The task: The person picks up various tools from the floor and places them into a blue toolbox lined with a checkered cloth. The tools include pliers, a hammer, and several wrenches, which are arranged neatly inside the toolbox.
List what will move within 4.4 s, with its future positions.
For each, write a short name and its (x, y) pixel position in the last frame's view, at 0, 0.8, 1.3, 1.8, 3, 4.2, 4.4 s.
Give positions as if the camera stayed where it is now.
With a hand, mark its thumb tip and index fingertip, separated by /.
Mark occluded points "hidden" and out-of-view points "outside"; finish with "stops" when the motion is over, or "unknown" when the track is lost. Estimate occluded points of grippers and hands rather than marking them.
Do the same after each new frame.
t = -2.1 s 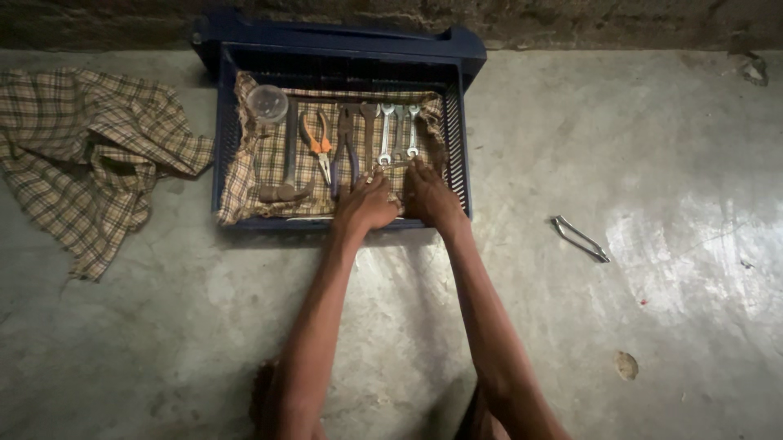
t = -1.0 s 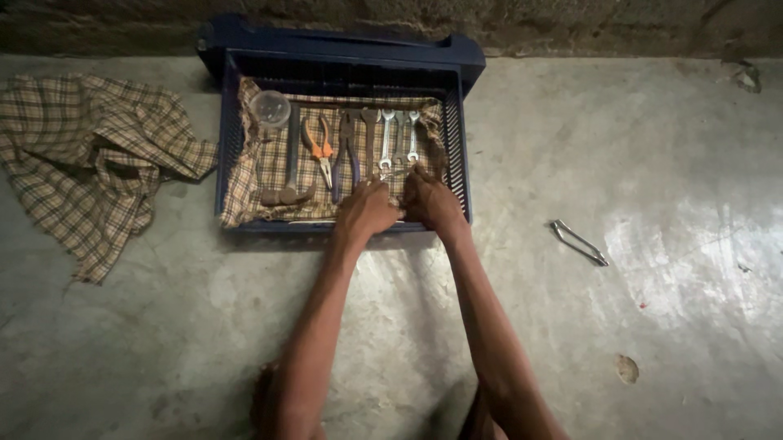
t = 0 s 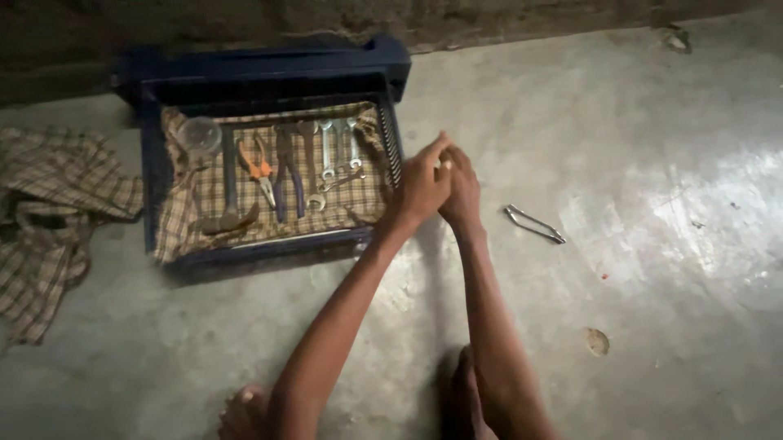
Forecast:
silver offset ring spanner: (535, 220) (535, 220) (542, 216) (533, 209) (529, 168) (362, 147) (338, 159)
left hand: (445, 164)/(445, 135) (508, 214)/(506, 180) (511, 226)/(515, 188) (506, 215)/(509, 180) (510, 156)/(509, 154) (333, 159)/(334, 153) (318, 178)/(317, 171)
right hand: (430, 170)/(440, 147) (537, 218)/(559, 201) (566, 235)/(565, 228) (557, 226)/(553, 220) (548, 186)/(557, 173) (396, 134)/(398, 122) (371, 140)/(375, 120)

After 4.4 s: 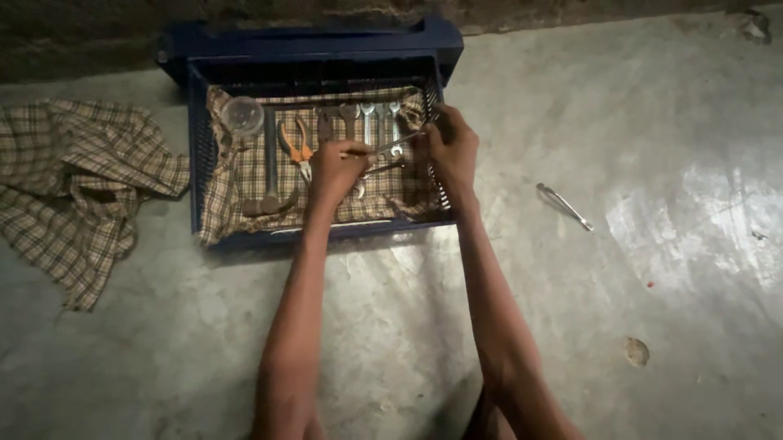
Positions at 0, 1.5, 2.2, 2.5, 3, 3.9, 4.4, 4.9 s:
silver offset ring spanner: (395, 143) (393, 178) (393, 181) stops
left hand: (371, 161)/(370, 154) (376, 188)/(377, 183) (376, 190)/(378, 184) (377, 183)/(375, 185) (364, 175)/(365, 164) (366, 175)/(366, 168) (366, 164)/(371, 158) (443, 117)/(445, 100)
right hand: (430, 125)/(436, 104) (411, 171)/(411, 170) (415, 171)/(413, 171) (410, 166)/(410, 163) (403, 177)/(405, 173) (406, 178)/(405, 161) (415, 158)/(407, 128) (497, 141)/(494, 123)

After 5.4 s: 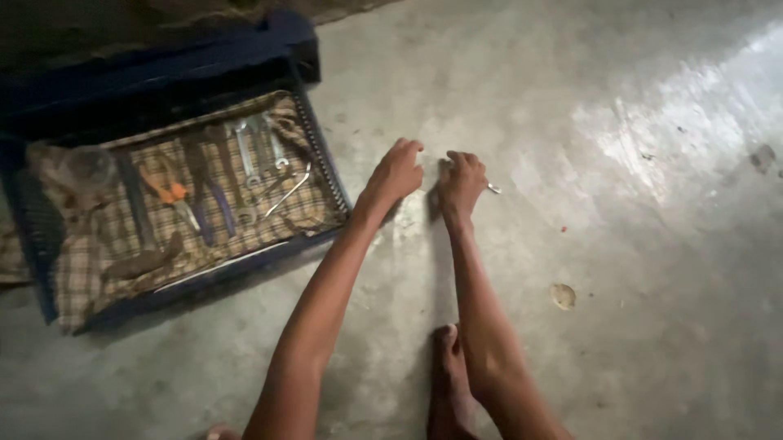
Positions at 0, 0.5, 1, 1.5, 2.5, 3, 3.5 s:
silver offset ring spanner: (475, 177) (458, 175) (456, 174) (424, 133) (271, 187) (274, 208) (277, 205)
left hand: (417, 165)/(419, 148) (439, 170)/(442, 161) (435, 166)/(438, 166) (398, 133)/(395, 136) (233, 227)/(234, 220) (243, 228)/(246, 226) (244, 229)/(245, 222)
right hand: (447, 167)/(449, 156) (481, 186)/(482, 181) (479, 181)/(482, 175) (443, 143)/(444, 136) (273, 182)/(270, 167) (270, 170)/(245, 147) (274, 169)/(261, 164)

